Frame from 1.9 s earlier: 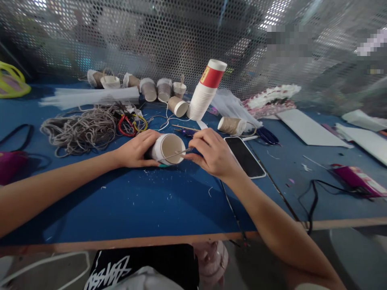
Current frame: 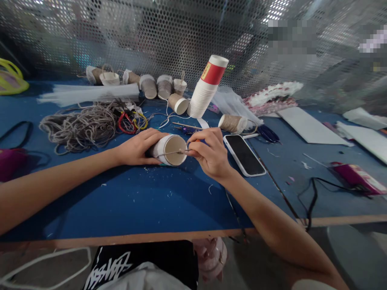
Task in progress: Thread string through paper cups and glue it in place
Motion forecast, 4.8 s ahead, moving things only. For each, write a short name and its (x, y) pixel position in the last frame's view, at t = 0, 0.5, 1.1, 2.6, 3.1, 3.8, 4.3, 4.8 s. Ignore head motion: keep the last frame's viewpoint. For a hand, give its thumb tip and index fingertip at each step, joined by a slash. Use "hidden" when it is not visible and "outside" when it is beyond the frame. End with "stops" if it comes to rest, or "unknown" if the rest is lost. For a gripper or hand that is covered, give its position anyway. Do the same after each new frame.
yarn-wrapped paper cup with string handle: (169, 151) (167, 148) (169, 154) (172, 156) (171, 156) (157, 126) (152, 130) (151, 143)
blue hot glue gun: (191, 135) (191, 135) (191, 135) (191, 135) (191, 135) (191, 135) (198, 135) (209, 122)
left hand: (163, 164)/(171, 138) (169, 168)/(159, 132) (168, 178)/(167, 136) (170, 178)/(171, 140) (168, 177)/(169, 139) (158, 146)/(151, 117) (149, 147)/(151, 119) (143, 134)/(154, 130)
right hand: (188, 155)/(185, 150) (168, 170)/(172, 138) (167, 175)/(173, 145) (191, 144)/(192, 149) (191, 145)/(190, 149) (198, 132)/(206, 128) (192, 140)/(201, 146) (200, 135)/(216, 123)

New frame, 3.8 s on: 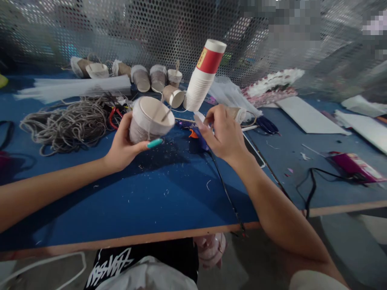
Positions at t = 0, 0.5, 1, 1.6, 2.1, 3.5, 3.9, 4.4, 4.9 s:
yarn-wrapped paper cup with string handle: (150, 121) (146, 126) (145, 140) (142, 137) (141, 135) (141, 133) stops
blue hot glue gun: (197, 134) (194, 129) (206, 113) (192, 130) (183, 131) stops
left hand: (152, 142)/(143, 111) (143, 144)/(144, 113) (135, 131)/(148, 126) (134, 116)/(146, 125) (135, 116)/(147, 125) (132, 113)/(144, 121) stops
right hand: (194, 126)/(202, 121) (189, 135)/(199, 140) (196, 129)/(214, 116) (185, 139)/(199, 133) (181, 141)/(187, 139) (183, 141)/(184, 143) (183, 141)/(187, 143) (182, 141)/(185, 141) (185, 140)/(186, 143)

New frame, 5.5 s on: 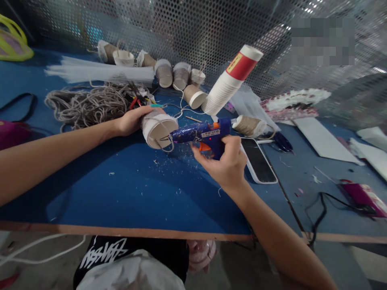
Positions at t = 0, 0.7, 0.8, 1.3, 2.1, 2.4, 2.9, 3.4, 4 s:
right hand: (196, 144)/(212, 142) (202, 144)/(207, 144) (202, 144)/(206, 143) (205, 145)/(208, 144) (206, 146)/(209, 145) (208, 147)/(211, 147) (208, 146)/(211, 147) (209, 145)/(210, 145) (203, 144)/(207, 146)

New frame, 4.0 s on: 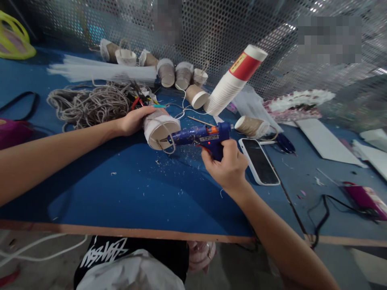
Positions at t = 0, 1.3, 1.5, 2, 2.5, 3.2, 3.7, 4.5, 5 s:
yarn-wrapped paper cup with string handle: (161, 130) (161, 128) (161, 129) (159, 120) (176, 123) (179, 119) (199, 139) (208, 154) (207, 154)
blue hot glue gun: (208, 137) (208, 136) (209, 136) (222, 126) (216, 130) (213, 139) hidden hidden hidden
left hand: (159, 107)/(167, 118) (159, 105)/(167, 116) (158, 106)/(166, 117) (153, 98)/(160, 107) (164, 111)/(172, 113) (168, 111)/(184, 121) (179, 145)/(187, 132) (181, 171)/(194, 123) (182, 175)/(189, 116)
right hand: (205, 145)/(210, 147) (193, 148)/(213, 145) (193, 147)/(212, 146) (208, 135)/(225, 138) (213, 136)/(218, 141) (199, 143)/(221, 120) (190, 159)/(203, 130) (201, 173)/(224, 132) (200, 170)/(224, 135)

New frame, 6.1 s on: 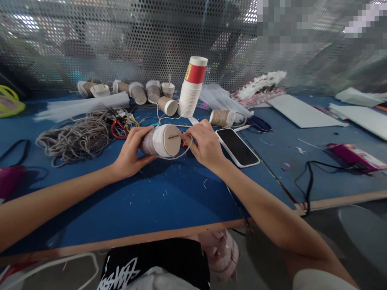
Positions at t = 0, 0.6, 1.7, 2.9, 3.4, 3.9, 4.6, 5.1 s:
yarn-wrapped paper cup with string handle: (161, 141) (162, 142) (156, 137) (144, 121) (144, 122) (143, 122) (143, 122) (136, 116)
left hand: (158, 153)/(155, 128) (159, 155)/(155, 129) (153, 150)/(148, 124) unknown
right hand: (181, 136)/(184, 140) (182, 136)/(184, 143) (179, 141)/(187, 135) (158, 109)/(162, 117) (157, 109)/(159, 116) (158, 110)/(159, 118) (157, 109)/(160, 116) (147, 122)/(148, 110)

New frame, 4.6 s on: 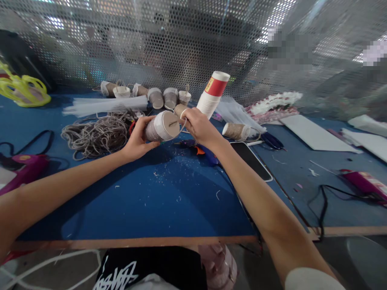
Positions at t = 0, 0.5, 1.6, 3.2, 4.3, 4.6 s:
yarn-wrapped paper cup with string handle: (162, 127) (156, 121) (192, 109) (170, 137) (169, 133) (168, 133)
left hand: (161, 144)/(155, 118) (158, 135)/(156, 122) (163, 144)/(155, 113) (161, 138)/(162, 140) (154, 131)/(152, 134) (153, 130)/(152, 136)
right hand: (178, 117)/(179, 124) (168, 128)/(168, 116) (181, 114)/(196, 98) (176, 145)/(169, 124) (170, 142)/(164, 123) (171, 141)/(164, 123)

